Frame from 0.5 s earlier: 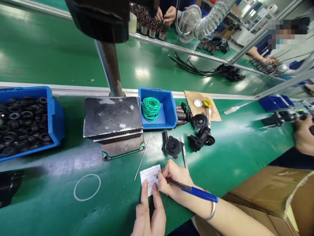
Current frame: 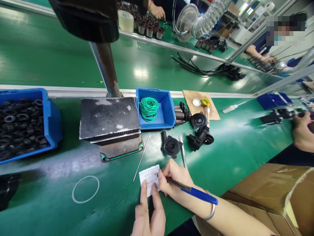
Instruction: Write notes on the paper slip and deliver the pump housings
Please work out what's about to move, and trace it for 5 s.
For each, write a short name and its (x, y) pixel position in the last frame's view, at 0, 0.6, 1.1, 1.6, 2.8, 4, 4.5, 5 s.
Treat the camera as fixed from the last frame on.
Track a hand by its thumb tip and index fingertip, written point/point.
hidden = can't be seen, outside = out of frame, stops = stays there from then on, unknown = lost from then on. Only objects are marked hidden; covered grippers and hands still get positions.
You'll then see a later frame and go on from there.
ballpoint pen with blue cap: (186, 189) (219, 191) (205, 204) (200, 202) (201, 197) hidden hidden (205, 202)
right hand: (158, 173)/(167, 179) (184, 170)/(192, 178) (182, 186)/(183, 184) (180, 186)/(179, 184) (181, 187)/(181, 183) unknown

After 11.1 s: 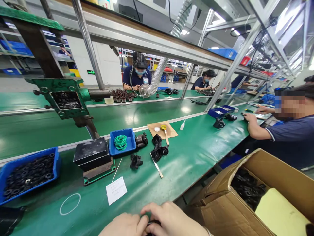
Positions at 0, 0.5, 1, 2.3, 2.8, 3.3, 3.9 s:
ballpoint pen with blue cap: hidden hidden outside (103, 213) (94, 214) (84, 215) (63, 232)
right hand: (151, 233)/(143, 213) (159, 188)/(156, 175) (158, 197)/(156, 181) (127, 193)/(128, 174) (134, 192)/(136, 173) (147, 194)/(144, 189) (182, 220)/(189, 233)

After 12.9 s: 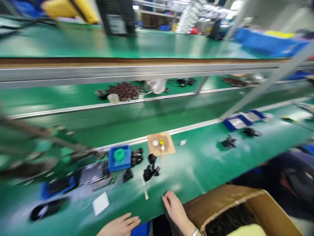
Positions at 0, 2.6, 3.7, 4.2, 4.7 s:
right hand: (164, 198)/(165, 204) (240, 135)/(240, 138) (243, 113)/(245, 114) (241, 113)/(242, 114) (251, 112)/(248, 113)

